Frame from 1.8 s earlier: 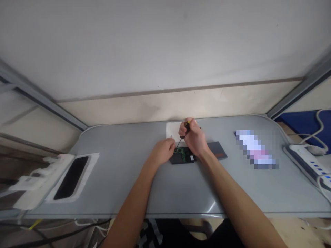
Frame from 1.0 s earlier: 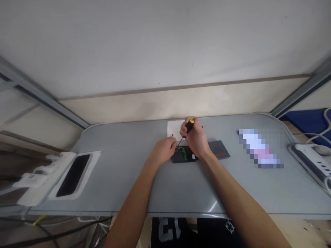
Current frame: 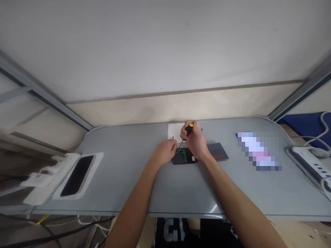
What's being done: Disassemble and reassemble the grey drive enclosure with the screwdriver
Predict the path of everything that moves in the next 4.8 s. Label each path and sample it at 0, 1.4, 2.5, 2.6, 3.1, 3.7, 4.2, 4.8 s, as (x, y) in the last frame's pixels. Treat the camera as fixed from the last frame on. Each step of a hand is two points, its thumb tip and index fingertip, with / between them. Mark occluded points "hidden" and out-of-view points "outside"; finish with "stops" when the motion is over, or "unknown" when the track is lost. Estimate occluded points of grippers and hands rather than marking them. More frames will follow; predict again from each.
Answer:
black and yellow screwdriver: (188, 131) (188, 133) (188, 133) (187, 133) (188, 133) (198, 128) (226, 125) (220, 129)
left hand: (174, 145)/(176, 150) (174, 145)/(176, 150) (174, 145)/(175, 150) (174, 145)/(175, 150) (174, 145)/(175, 150) (180, 146)/(180, 148) (186, 138)/(186, 138) (192, 161)/(193, 146)
right hand: (195, 119)/(188, 128) (195, 120)/(188, 129) (195, 121)/(188, 130) (195, 121)/(188, 130) (194, 121)/(188, 130) (208, 116)/(200, 124) (239, 114)/(226, 122) (224, 116)/(218, 124)

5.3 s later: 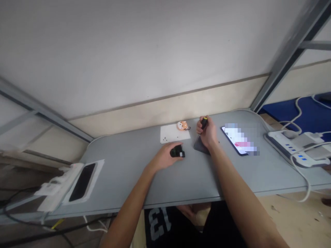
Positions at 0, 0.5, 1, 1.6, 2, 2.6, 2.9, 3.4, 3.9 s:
black and yellow screwdriver: (204, 125) (195, 128) (190, 129) (203, 122) (216, 118) (204, 141) (195, 140) (194, 142) (194, 138)
green circuit board: (177, 151) (171, 142) (182, 169) stops
dark grey enclosure base: (174, 153) (174, 153) (174, 153) (174, 153) (174, 153) (170, 152) (170, 152) stops
grey enclosure cover with red lettering: (202, 147) (202, 147) (202, 147) (202, 147) (202, 147) (198, 147) (192, 147) stops
left hand: (183, 159)/(183, 144) (175, 151)/(171, 136) (187, 172)/(188, 157) (180, 138)/(180, 141) (179, 138)/(179, 136) (167, 150)/(172, 150) (167, 149)/(172, 146) (167, 149)/(170, 144) (161, 147)/(164, 143)
right hand: (205, 114)/(203, 121) (196, 119)/(194, 124) (193, 119)/(191, 125) (207, 115)/(204, 119) (225, 108)/(217, 115) (194, 147)/(196, 137) (188, 149)/(186, 139) (188, 143)/(186, 141) (186, 137)/(186, 138)

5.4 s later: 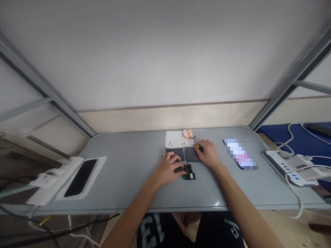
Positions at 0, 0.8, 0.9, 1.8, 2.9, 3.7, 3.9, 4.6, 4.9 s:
left hand: (187, 174)/(184, 169) (167, 155)/(169, 151) (167, 155)/(168, 151) (165, 152)/(166, 147) (165, 152)/(167, 148) (162, 154)/(166, 150) (162, 154)/(166, 151) (164, 152)/(167, 151) (165, 152)/(166, 151)

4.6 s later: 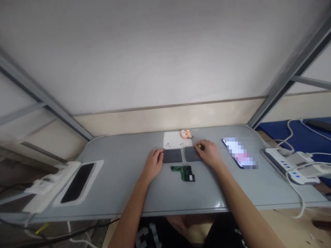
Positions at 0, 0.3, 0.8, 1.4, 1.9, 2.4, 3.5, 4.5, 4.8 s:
black and yellow screwdriver: (203, 148) (202, 148) (203, 148) (203, 148) (200, 161) (197, 166) (189, 158) (195, 138) (195, 138)
green circuit board: (185, 173) (185, 173) (185, 173) (185, 173) (185, 173) (184, 163) (177, 157) stops
left hand: (162, 153)/(165, 153) (163, 154)/(165, 153) (160, 156)/(165, 152) (161, 154)/(165, 150) (162, 154)/(165, 150) (161, 155)/(166, 150) (163, 155)/(166, 150) (182, 168)/(182, 151) (182, 167)/(183, 151)
right hand: (196, 145)/(196, 147) (196, 145)/(196, 147) (197, 146)/(197, 147) (196, 146)/(197, 147) (192, 162)/(191, 161) (187, 171)/(185, 163) (182, 165)/(178, 154) (192, 134)/(193, 138) (192, 134)/(194, 138)

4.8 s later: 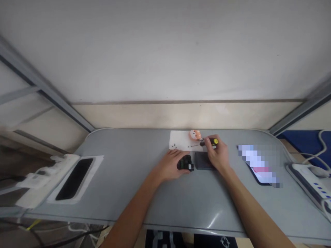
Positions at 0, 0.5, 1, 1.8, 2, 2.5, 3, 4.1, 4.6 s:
black and yellow screwdriver: (207, 143) (217, 143) (218, 144) (214, 145) (213, 146) (213, 147) (206, 149) stops
left hand: (189, 174)/(191, 155) (191, 173)/(193, 157) (192, 173)/(193, 157) (190, 160)/(190, 161) (189, 160)/(190, 161) (188, 161)/(189, 161) (191, 172)/(193, 155) (188, 165)/(188, 163) (188, 165)/(190, 161)
right hand: (206, 138)/(206, 142) (223, 133)/(216, 140) (222, 133)/(217, 141) (218, 133)/(213, 143) (217, 134)/(212, 143) (215, 136)/(212, 143) (205, 144)/(205, 144) (205, 146)/(205, 146) (207, 144)/(205, 144)

